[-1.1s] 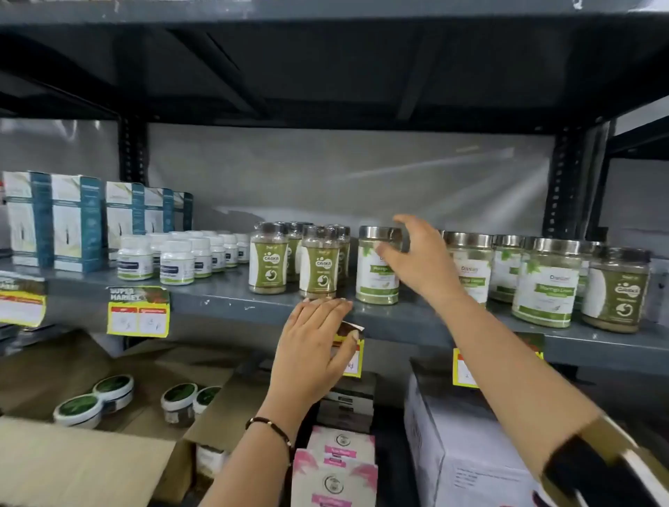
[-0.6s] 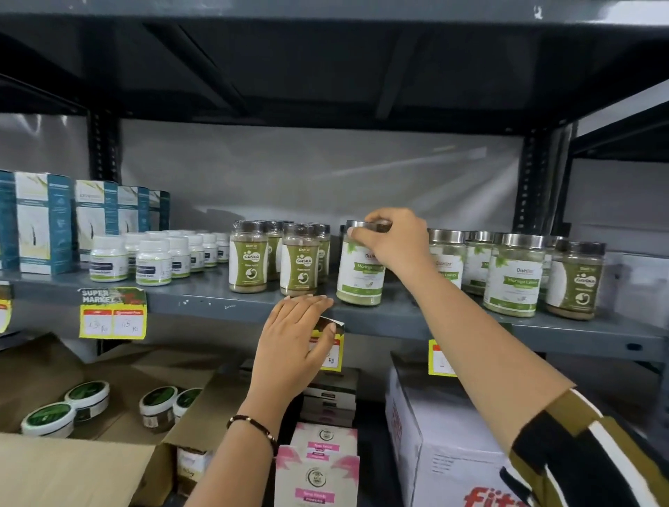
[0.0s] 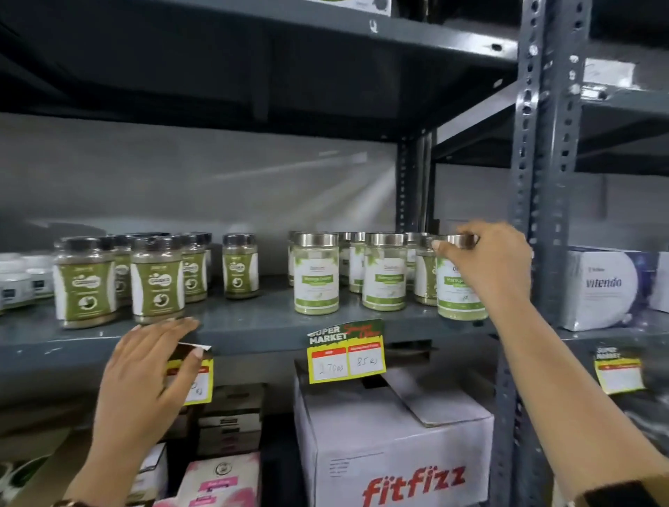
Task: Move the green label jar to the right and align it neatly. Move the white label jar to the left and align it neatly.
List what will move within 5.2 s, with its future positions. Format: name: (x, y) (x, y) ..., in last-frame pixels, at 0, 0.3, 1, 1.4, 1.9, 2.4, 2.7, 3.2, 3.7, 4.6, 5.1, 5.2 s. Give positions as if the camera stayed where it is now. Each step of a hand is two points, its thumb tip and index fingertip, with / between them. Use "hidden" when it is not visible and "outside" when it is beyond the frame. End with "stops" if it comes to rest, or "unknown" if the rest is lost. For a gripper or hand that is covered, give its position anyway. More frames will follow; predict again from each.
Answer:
silver-lidded jar with white and green label: (462, 278) (457, 274) (454, 272) (454, 272) (454, 272) (454, 272) (454, 272) (454, 272) (454, 267) (437, 268) stops
dark-lidded jar with olive Caska label: (426, 271) (426, 271) (426, 271) (421, 266) (418, 196) (253, 229) (229, 278) stops
left hand: (201, 346)/(197, 325) (201, 347)/(197, 326) (200, 347)/(197, 326) (200, 349)/(198, 325) (201, 348)/(200, 324) (199, 348)/(201, 326) (198, 347)/(200, 326) (190, 345)/(198, 326) (188, 337)/(197, 322) unknown
right hand: (434, 238)/(457, 232) (441, 237)/(466, 239) (409, 237)/(428, 243) (409, 235)/(427, 236) (415, 161)/(436, 159) (238, 180)/(272, 179) (211, 238)/(243, 235) (239, 226)/(279, 214) (424, 279)/(481, 251) (421, 289)/(457, 280) (423, 290)/(457, 283) (421, 288)/(464, 273)

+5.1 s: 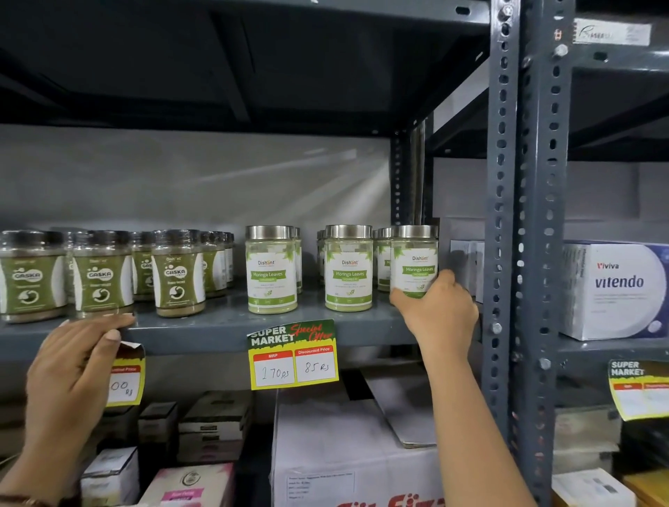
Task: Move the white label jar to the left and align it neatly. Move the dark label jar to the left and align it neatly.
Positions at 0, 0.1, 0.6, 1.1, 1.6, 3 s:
left hand: (107, 322)/(127, 312) (103, 322)/(125, 315) (112, 328)/(135, 314) (108, 332)/(133, 313) (113, 340)/(135, 322) (114, 345)/(136, 324)
right hand: (395, 289)/(435, 282) (392, 287)/(443, 270) (334, 291)/(364, 285) (334, 294)/(361, 294) (198, 276)/(225, 246) (143, 301)/(192, 283)

